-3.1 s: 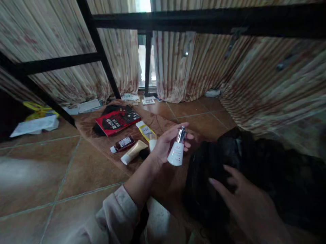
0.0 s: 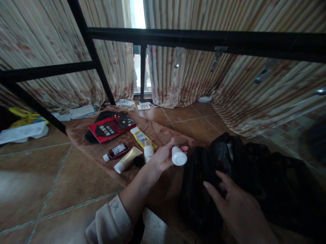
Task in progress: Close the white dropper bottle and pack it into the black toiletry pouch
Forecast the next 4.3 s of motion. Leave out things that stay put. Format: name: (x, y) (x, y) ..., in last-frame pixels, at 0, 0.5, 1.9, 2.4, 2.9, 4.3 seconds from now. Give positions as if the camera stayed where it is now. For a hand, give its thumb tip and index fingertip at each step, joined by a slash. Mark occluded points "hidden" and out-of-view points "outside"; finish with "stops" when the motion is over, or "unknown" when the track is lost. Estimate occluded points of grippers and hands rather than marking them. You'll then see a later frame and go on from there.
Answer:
white cosmetic bottle: hidden (173, 155) (186, 170) (187, 164) (191, 164) (188, 158)
silver dropper cap: hidden (175, 145) hidden (189, 145) (188, 142) (201, 159)
right hand: (208, 181)/(213, 174) (208, 181)/(214, 174) (190, 177)/(189, 169) (195, 174)/(192, 166) (190, 175)/(196, 163) (210, 171)/(208, 157)

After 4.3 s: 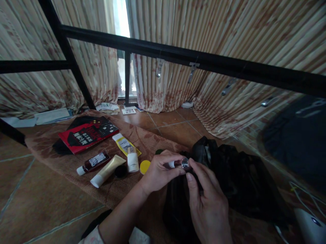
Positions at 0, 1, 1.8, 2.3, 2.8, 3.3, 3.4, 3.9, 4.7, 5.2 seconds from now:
white cosmetic bottle: (170, 164) (172, 169) (174, 172) (171, 169) (169, 169) (170, 167) (170, 166) (163, 167) (178, 177) (184, 172)
silver dropper cap: (182, 164) (185, 168) (186, 171) (183, 166) (180, 166) (181, 164) (182, 163) (166, 148) (197, 177) (211, 177)
left hand: (187, 170)/(189, 162) (188, 174)/(190, 165) (191, 180)/(192, 173) (188, 174)/(188, 172) (184, 172)/(181, 175) (184, 172)/(182, 174) (185, 171)/(183, 173) (166, 146)/(173, 148) (193, 188)/(191, 167) (190, 177)/(188, 169)
right hand: (190, 176)/(188, 162) (194, 173)/(193, 166) (195, 174)/(192, 166) (195, 175)/(192, 165) (194, 174)/(185, 165) (197, 174)/(188, 162) (200, 173)/(193, 159) (197, 173)/(195, 162) (189, 173)/(191, 172) (207, 172)/(204, 171)

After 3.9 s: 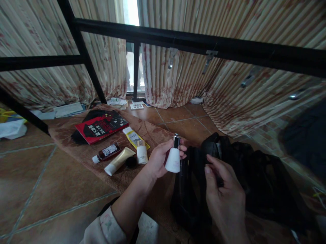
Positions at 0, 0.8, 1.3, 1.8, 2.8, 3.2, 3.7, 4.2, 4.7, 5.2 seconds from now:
white cosmetic bottle: (173, 161) (189, 170) (195, 165) (192, 167) (201, 174) (200, 175) (181, 167) stops
silver dropper cap: (176, 142) (209, 172) (224, 172) (220, 175) (231, 177) (231, 183) (203, 170) (201, 170) (203, 172) (204, 171)
left hand: (176, 140)/(184, 142) (204, 182)/(202, 161) (202, 171)/(199, 163) (199, 164)/(196, 165) (211, 184)/(209, 169) (200, 158)/(200, 173) (184, 151)/(182, 164) stops
right hand: (209, 168)/(207, 157) (201, 167)/(202, 167) (220, 167)/(216, 166) (213, 168)/(211, 170) (220, 162)/(221, 176) (218, 169)/(219, 177) (197, 170)/(200, 158) (197, 176)/(206, 155) (200, 177)/(199, 169) (199, 171)/(202, 161)

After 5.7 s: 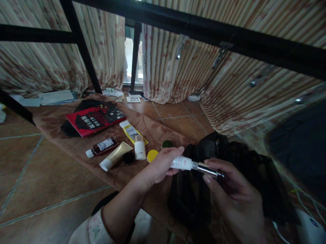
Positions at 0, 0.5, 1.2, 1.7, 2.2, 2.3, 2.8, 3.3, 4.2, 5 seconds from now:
white cosmetic bottle: (180, 163) (180, 163) (179, 160) (176, 159) (167, 155) (167, 155) (175, 156) (180, 157) (186, 160) (186, 159)
silver dropper cap: (210, 171) (226, 173) (248, 181) (251, 180) (253, 183) (250, 182) (240, 180) (235, 176) (209, 170) (208, 167)
left hand: (186, 147)/(183, 160) (185, 147)/(183, 160) (181, 143)/(181, 154) (177, 140)/(181, 154) (166, 131)/(173, 152) (168, 132)/(173, 152) (175, 138)/(180, 152) (178, 138)/(182, 150) (188, 145)/(187, 155) (190, 149)/(186, 156)
right hand: (206, 175)/(207, 164) (219, 178)/(223, 164) (240, 184)/(245, 168) (246, 183)/(249, 168) (251, 188)/(251, 170) (252, 188)/(250, 170) (237, 185)/(239, 168) (229, 179)/(231, 164) (204, 172)/(206, 160) (209, 168)/(206, 163)

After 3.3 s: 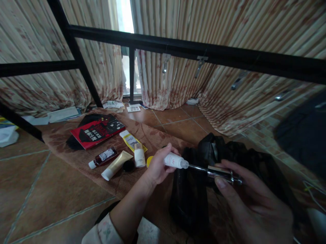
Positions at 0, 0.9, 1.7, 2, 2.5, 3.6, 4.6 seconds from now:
white cosmetic bottle: (175, 161) (180, 164) (181, 163) (180, 164) (182, 166) (188, 165) (188, 164)
silver dropper cap: (224, 175) (203, 172) (202, 169) (202, 171) (201, 172) (215, 171) (216, 171)
left hand: (171, 143)/(177, 155) (180, 149)/(182, 159) (183, 152)/(181, 160) (183, 151)/(181, 161) (184, 152)/(183, 163) (188, 163)/(190, 161) (188, 168)/(191, 158)
right hand: (217, 178)/(220, 164) (198, 174)/(200, 162) (202, 170)/(201, 165) (200, 175)/(202, 166) (205, 171)/(205, 188) (213, 173)/(214, 162) (211, 177)/(218, 159)

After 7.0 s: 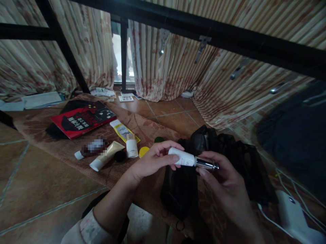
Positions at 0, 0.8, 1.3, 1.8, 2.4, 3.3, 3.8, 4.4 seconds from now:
white cosmetic bottle: (182, 157) (180, 158) (180, 158) (179, 157) (180, 157) (189, 176) (179, 179) (180, 178)
silver dropper cap: (207, 164) (204, 165) (204, 165) (203, 166) (204, 166) (205, 172) (184, 173) (184, 170)
left hand: (182, 159)/(185, 152) (181, 158)/(184, 151) (180, 157)/(184, 152) (180, 157)/(184, 151) (180, 158)/(184, 151) (181, 167)/(182, 144) (173, 165)/(182, 148) (177, 165)/(183, 148)
right hand: (200, 168)/(202, 155) (199, 170)/(204, 150) (194, 171)/(198, 155) (195, 169)/(195, 159) (194, 166)/(195, 160) (195, 171)/(198, 173) (181, 174)/(186, 177) (190, 167)/(187, 162)

